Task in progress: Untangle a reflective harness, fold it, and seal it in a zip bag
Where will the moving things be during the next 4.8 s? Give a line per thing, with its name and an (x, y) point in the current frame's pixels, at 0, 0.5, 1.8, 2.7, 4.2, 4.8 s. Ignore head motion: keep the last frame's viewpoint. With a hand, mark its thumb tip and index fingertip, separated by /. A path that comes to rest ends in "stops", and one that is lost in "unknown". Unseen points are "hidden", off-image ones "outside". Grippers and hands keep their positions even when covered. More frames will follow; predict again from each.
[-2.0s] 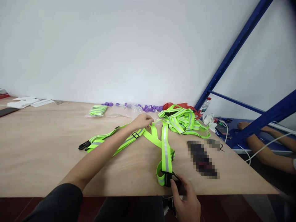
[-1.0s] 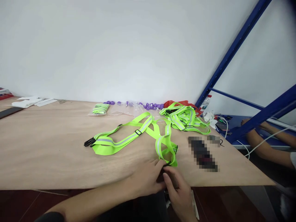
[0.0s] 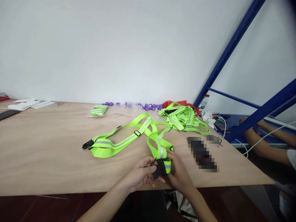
neon green reflective harness with black buckle: (146, 132) (148, 137) (139, 147) (144, 149) (146, 124) (153, 98)
left hand: (159, 166)/(155, 165) (152, 164)/(147, 162) (106, 152)/(111, 149) (154, 121)/(149, 125) (162, 73)/(157, 78) (145, 22)/(153, 18)
right hand: (167, 167)/(162, 154) (180, 159)/(171, 149) (164, 131)/(162, 125) (168, 130)/(171, 137) (186, 97)/(181, 96) (231, 2)/(216, 6)

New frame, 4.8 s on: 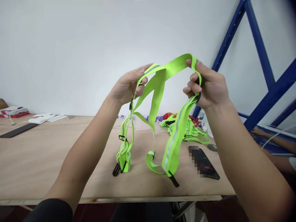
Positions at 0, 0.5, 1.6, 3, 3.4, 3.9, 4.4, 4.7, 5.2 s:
neon green reflective harness with black buckle: (154, 111) (158, 115) (154, 117) (141, 146) (139, 145) (139, 142) (141, 140) (142, 138) (142, 135)
left hand: (147, 69)/(152, 67) (132, 73)/(128, 43) (110, 60)/(119, 51) (132, 125)/(134, 122) (129, 169)/(136, 158) (133, 168)/(138, 156) (141, 157)/(142, 147) (141, 149)/(142, 141) (139, 142)/(139, 137)
right hand: (193, 61)/(186, 62) (204, 65)/(202, 48) (190, 68)/(182, 70) (146, 127)/(145, 125) (145, 171)/(143, 162) (149, 166)/(147, 158) (154, 164)/(150, 155) (154, 160)/(150, 151) (159, 133)/(157, 131)

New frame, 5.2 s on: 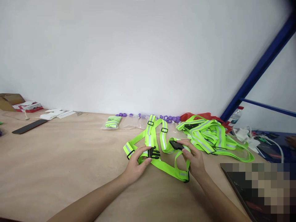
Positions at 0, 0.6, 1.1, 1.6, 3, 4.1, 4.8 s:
neon green reflective harness with black buckle: (155, 146) (155, 148) (154, 148) (154, 148) (154, 147) (154, 147) (154, 157)
left hand: (151, 157)/(151, 148) (150, 161)/(150, 150) (151, 160)/(151, 150) (150, 160)/(150, 149) (154, 164)/(152, 150) (133, 160)/(137, 155) (125, 159)/(133, 150)
right hand: (181, 147)/(176, 142) (179, 148)/(174, 145) (180, 148)/(174, 143) (169, 159)/(167, 149) (162, 164)/(162, 152) (168, 163)/(170, 147) (186, 190)/(179, 170)

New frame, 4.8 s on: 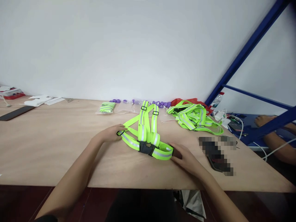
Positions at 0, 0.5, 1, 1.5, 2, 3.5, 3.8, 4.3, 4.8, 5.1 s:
neon green reflective harness with black buckle: (147, 134) (146, 130) (146, 132) (147, 124) (148, 124) (147, 125) (148, 128) (148, 149) stops
left hand: (122, 137)/(129, 130) (118, 138)/(128, 129) (120, 139)/(125, 130) (118, 126)/(121, 123) (119, 129)/(119, 128) (118, 131)/(119, 128) (117, 137)/(121, 130) (107, 166)/(113, 153) (111, 165)/(117, 151) (113, 168)/(118, 155)
right hand: (171, 155)/(167, 142) (174, 141)/(174, 134) (172, 142)/(171, 134) (176, 125)/(173, 121) (180, 125)/(175, 124) (176, 133)/(174, 127) (181, 145)/(178, 139) (191, 170)/(186, 161) (190, 173)/(185, 159) (187, 173)/(183, 157)

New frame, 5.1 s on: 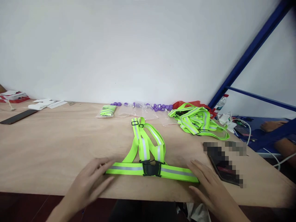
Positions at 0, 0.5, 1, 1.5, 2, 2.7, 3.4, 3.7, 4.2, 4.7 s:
neon green reflective harness with black buckle: (149, 154) (149, 153) (148, 154) (148, 155) (148, 153) (161, 163) (154, 158) (153, 154) (152, 150) (151, 151)
left hand: (111, 176)/(117, 162) (166, 204)/(169, 181) (168, 211)/(168, 182) (168, 210)/(169, 183) (166, 205)/(166, 184) (171, 209)/(176, 206) (167, 201)/(168, 197) (174, 203)/(174, 179) (164, 187)/(169, 168) (154, 173)/(160, 164)
right hand: (191, 183)/(186, 164) (174, 189)/(168, 168) (160, 139)/(161, 146) (149, 139)/(150, 140) (152, 129)/(153, 131) (163, 114)/(162, 116) (153, 116)/(154, 116) (168, 127)/(169, 129) (200, 188)/(193, 173) (196, 183)/(190, 176)

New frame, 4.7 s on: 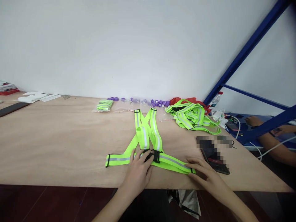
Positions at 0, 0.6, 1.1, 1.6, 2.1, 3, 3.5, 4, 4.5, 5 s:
left hand: (150, 164)/(156, 156) (146, 163)/(155, 156) (141, 164)/(145, 156) (142, 172)/(145, 152) (140, 172)/(144, 152) (143, 160)/(148, 146) (144, 163)/(150, 151) (111, 164)/(113, 151) (112, 162)/(117, 151) (107, 163)/(113, 157)
right hand: (189, 173)/(184, 166) (155, 123)/(153, 123) (137, 115)/(138, 111) (142, 108)/(143, 104) (141, 108)/(142, 106) (158, 164)/(158, 148) (159, 163)/(157, 153) (201, 175)/(198, 163) (195, 172)/(191, 160) (194, 173)/(189, 163)

